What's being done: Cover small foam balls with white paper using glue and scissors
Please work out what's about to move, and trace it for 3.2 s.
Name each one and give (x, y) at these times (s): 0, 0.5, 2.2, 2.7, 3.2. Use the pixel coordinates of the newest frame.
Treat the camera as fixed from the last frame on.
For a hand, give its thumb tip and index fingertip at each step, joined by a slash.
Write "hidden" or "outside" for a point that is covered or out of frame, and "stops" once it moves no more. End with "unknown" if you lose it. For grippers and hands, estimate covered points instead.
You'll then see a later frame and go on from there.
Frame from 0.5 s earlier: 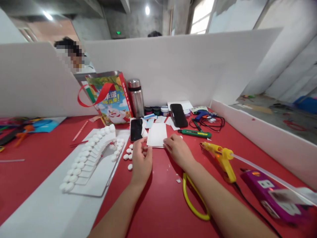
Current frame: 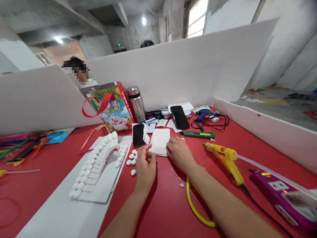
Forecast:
white paper sheet: (160, 141) (164, 140) (158, 155) (157, 159) (160, 161)
left hand: (154, 151)/(152, 145) (155, 148)/(147, 141) (157, 155)/(154, 150) stops
right hand: (169, 146)/(168, 149) (173, 140)/(172, 142) unknown

